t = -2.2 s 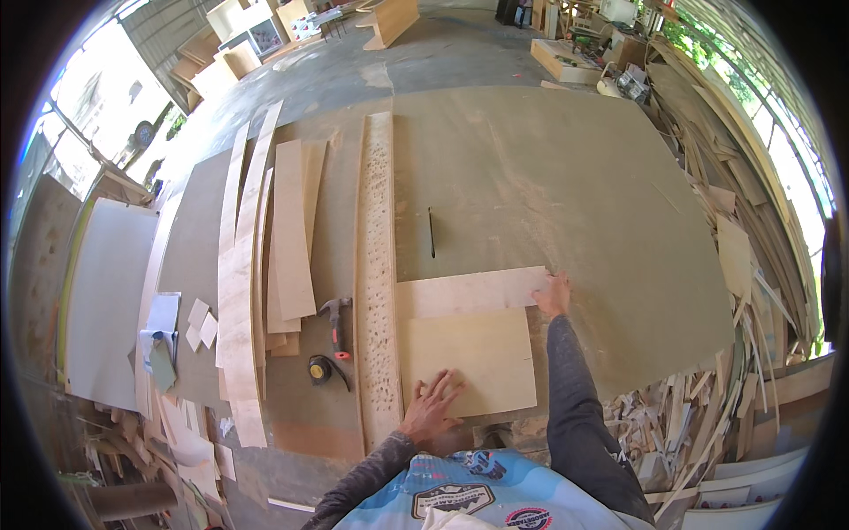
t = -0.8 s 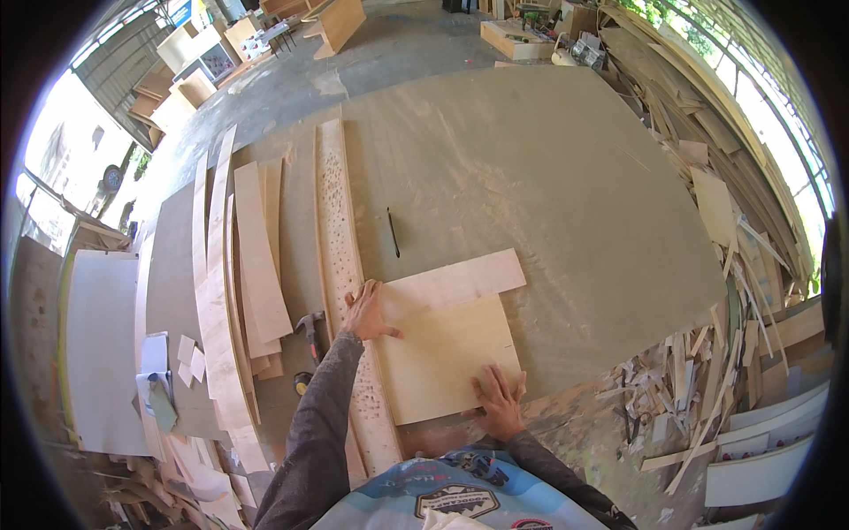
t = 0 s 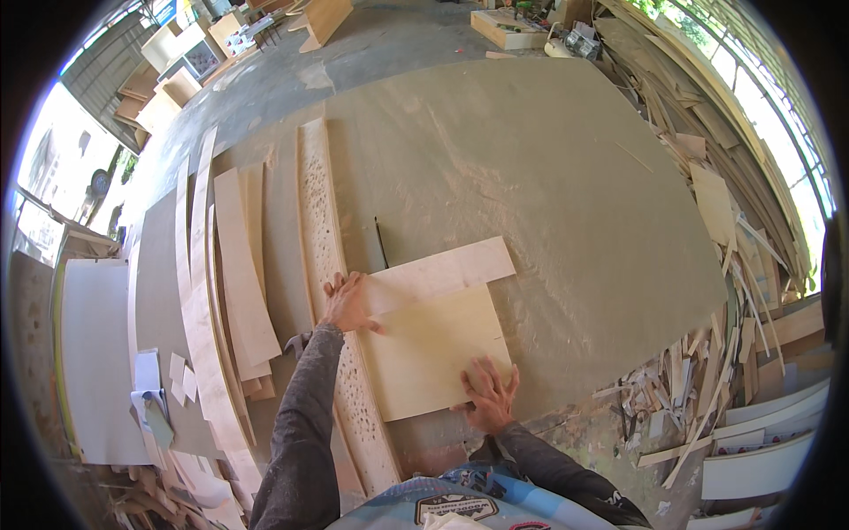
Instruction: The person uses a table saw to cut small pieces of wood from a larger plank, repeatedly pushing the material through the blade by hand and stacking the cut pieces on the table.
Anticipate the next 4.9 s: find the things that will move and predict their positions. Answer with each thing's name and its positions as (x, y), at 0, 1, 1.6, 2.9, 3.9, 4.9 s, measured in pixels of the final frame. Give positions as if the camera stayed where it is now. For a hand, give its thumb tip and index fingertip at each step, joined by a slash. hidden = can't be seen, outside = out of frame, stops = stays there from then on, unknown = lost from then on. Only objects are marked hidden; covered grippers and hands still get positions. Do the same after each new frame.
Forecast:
wide plywood push board: (435, 352) (423, 305) (441, 365) (450, 380) (442, 382) (437, 382)
short pale wood plank: (438, 276) (431, 229) (440, 226) (441, 226) (404, 316) (422, 313)
small square wood piece: hidden (365, 248) (382, 309) (186, 388) stops
left hand: (378, 335)/(361, 277) (365, 290)/(351, 234) (381, 338)/(371, 293) (280, 385)/(268, 382) (442, 439)/(436, 396) (392, 360)/(368, 302)
right hand: (456, 409)/(464, 378) (438, 363)/(446, 327) (462, 426)/(471, 396) (491, 237)/(485, 203) (456, 306)/(443, 285) (454, 345)/(451, 324)

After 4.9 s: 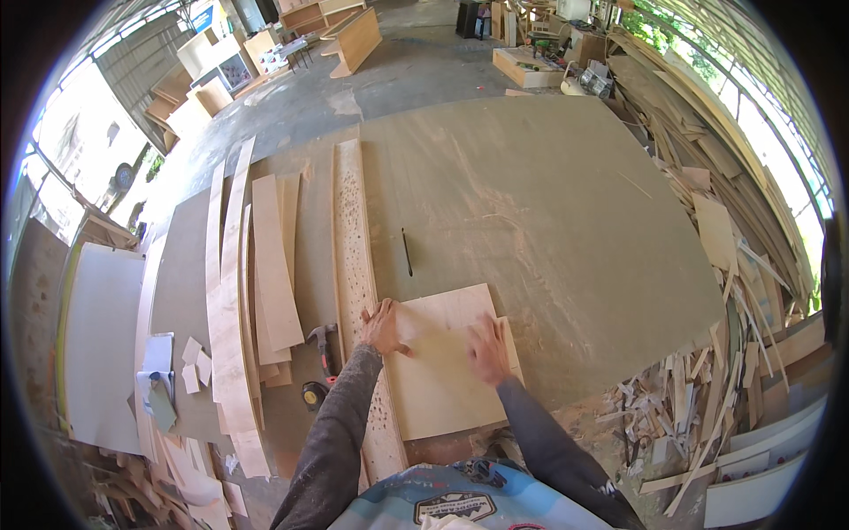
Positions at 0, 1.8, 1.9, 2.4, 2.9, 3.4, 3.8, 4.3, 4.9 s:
wide plywood push board: (451, 382) (443, 322) (444, 321) (447, 319) (455, 372) stops
short pale wood plank: (443, 310) (441, 248) (446, 241) (444, 235) (444, 235) (444, 235) (434, 240) (442, 239) (447, 297)
small square wood piece: hidden (392, 269) (395, 261) (394, 267) (400, 316) (274, 324) (190, 347) stops
left hand: (410, 358)/(392, 304) (394, 302)/(386, 254) (395, 295)/(388, 248) (392, 302)/(385, 255) (394, 319)/(390, 301) (259, 337)/(260, 336) (243, 392)/(245, 392) (284, 395)/(281, 392) (378, 391)/(372, 382)
right hand: (470, 348)/(468, 328) (465, 373)/(465, 350) unknown

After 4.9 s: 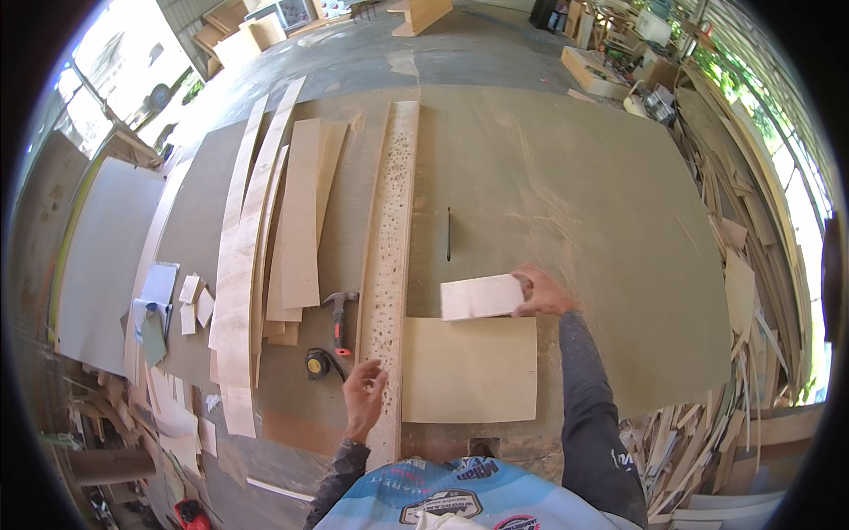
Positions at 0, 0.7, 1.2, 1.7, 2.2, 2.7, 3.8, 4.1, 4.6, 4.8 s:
wide plywood push board: (470, 370) (470, 370) (470, 370) (465, 370) (469, 368) (469, 350) (468, 302) (471, 304) (469, 366) (467, 368)
short pale wood plank: (482, 297) (447, 297) (455, 297) (448, 298) (453, 296) (452, 278) (459, 232) (466, 232) stops
small square wood piece: hidden hidden hidden hidden hidden hidden (418, 240) (421, 240) (421, 298) (417, 298)
left hand: (383, 374)/(379, 363) (404, 384)/(401, 371) (433, 336)/(428, 285) (421, 344)/(415, 276) (408, 334)/(422, 281) (408, 313)/(424, 266) (406, 266)/(420, 220) (407, 269)/(422, 222) (412, 314)/(421, 276) (408, 299)/(410, 283)
right hand: (515, 315)/(514, 278) (482, 309)/(479, 286) (478, 313)/(483, 298) (472, 397)/(476, 370) (472, 425)/(479, 405) (472, 407)/(478, 386) (469, 360)/(475, 339) (472, 361)/(475, 342) (471, 424)/(478, 409) (489, 380)/(493, 369)

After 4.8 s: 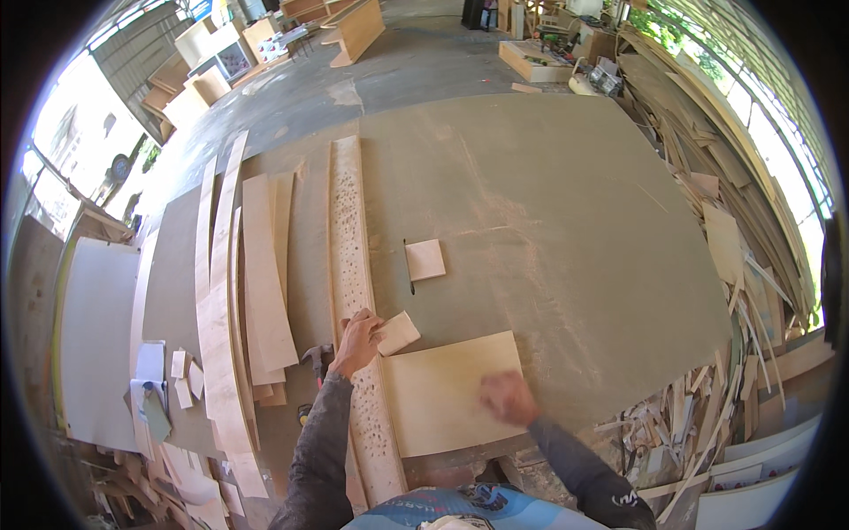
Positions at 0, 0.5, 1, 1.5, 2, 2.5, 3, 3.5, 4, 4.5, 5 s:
short pale wood plank: (424, 260) (428, 260) (439, 278) (401, 330) (403, 328) (463, 387) hidden hidden hidden hidden hidden
long pale wood plank: (265, 273) (265, 273) (265, 273) (265, 273) (265, 273) (265, 273) (265, 273) (265, 273) (266, 274) (276, 277) (526, 349)
small square wood piece: (395, 333) (192, 366) stops
left hand: (383, 340)/(381, 324) (215, 394)/(211, 397) (311, 407)/(300, 400) (366, 413)/(359, 406) (374, 413)/(368, 405) (393, 422)/(390, 412) (380, 421)/(374, 411) (285, 422)/(272, 418) (311, 344)/(268, 335) (304, 384)/(266, 365) (432, 428)/(417, 372)
right hand: (480, 401)/(482, 390) (452, 274)/(450, 252) (462, 293)/(466, 273) (419, 344)/(420, 330) (412, 329)/(422, 320) (478, 382)/(475, 384) (624, 363)/(620, 356) (533, 410)/(533, 406) (521, 415)/(520, 412) (512, 410)/(509, 405) (585, 313)/(575, 306)

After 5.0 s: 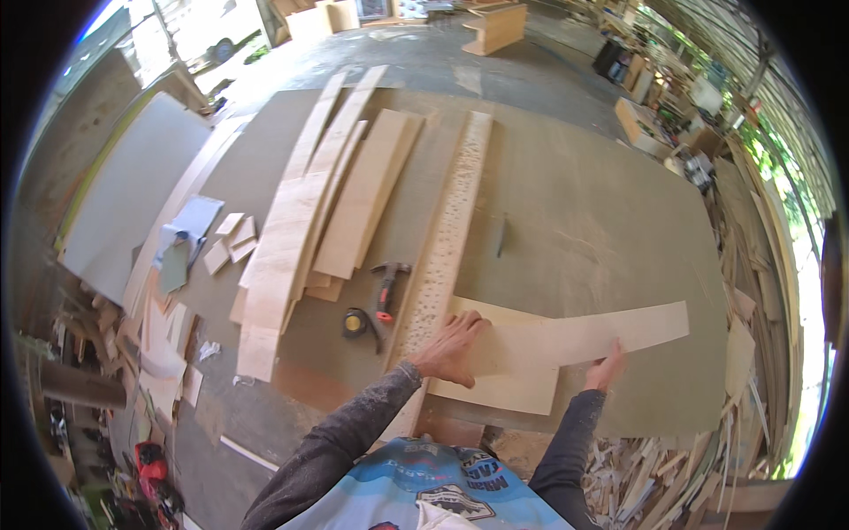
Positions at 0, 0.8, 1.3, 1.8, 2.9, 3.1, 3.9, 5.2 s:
wide plywood push board: (501, 376) (494, 357) (497, 358) (496, 360) (489, 361) (489, 361) (494, 354) (506, 300)
long pale wood plank: (573, 339) (558, 303) (556, 306) (554, 310) (563, 309) (560, 308) (565, 300) (572, 256)
left hand: (470, 375)/(482, 319) (490, 416)/(503, 378) (492, 416)/(505, 379) (492, 417)/(506, 381) (453, 321)/(463, 269) (452, 320)/(458, 268) (451, 316)/(459, 259) (456, 262)/(465, 215)
right hand: (621, 336)/(613, 330) (575, 310)/(574, 316) (575, 326)/(581, 333) (547, 307)/(548, 292) (538, 302)/(538, 291) (528, 315)/(538, 299) (469, 406)/(484, 383) (477, 347)/(490, 323)

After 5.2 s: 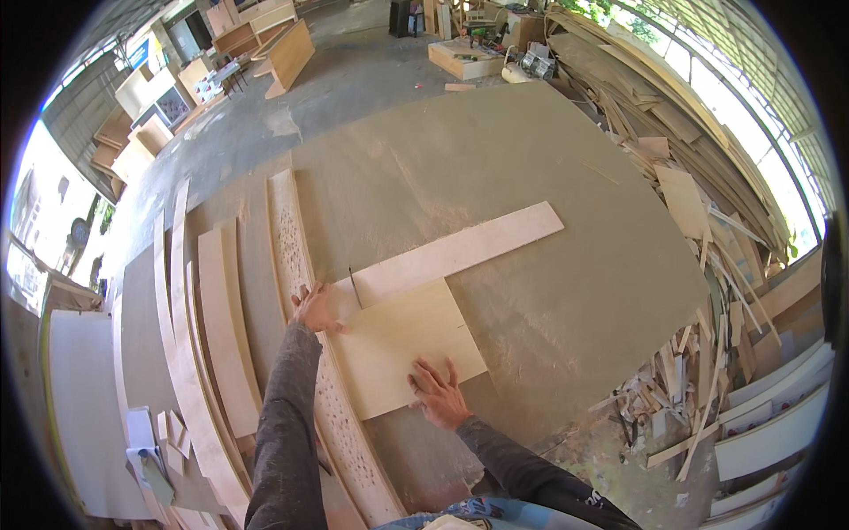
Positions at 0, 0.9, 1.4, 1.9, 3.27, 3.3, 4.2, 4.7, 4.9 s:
wide plywood push board: (409, 347) (438, 414) (438, 414) (438, 414) (438, 414) (438, 414) (437, 410) (429, 393) (427, 387)
long pale wood plank: (448, 254) (459, 249) (459, 249) (456, 250) (459, 323) (457, 323) (457, 323) (449, 303) (447, 298)
small square wood piece: (341, 297) (373, 356) (172, 431) stops
left hand: (344, 339)/(325, 285) (353, 367)/(348, 356) (213, 433)/(217, 432) (305, 457)/(301, 450) (380, 402)/(349, 344) (380, 402)/(351, 344) (379, 404)/(350, 347) (365, 386)/(342, 328) (360, 379)/(338, 322)
right hand: (414, 405)/(409, 378) (465, 428)/(464, 413) (474, 305)/(471, 297) (473, 267)/(456, 232) (453, 332)/(438, 323) (454, 332)/(439, 322) (463, 462)/(461, 437) (454, 444)/(449, 425) (451, 438)/(445, 418)

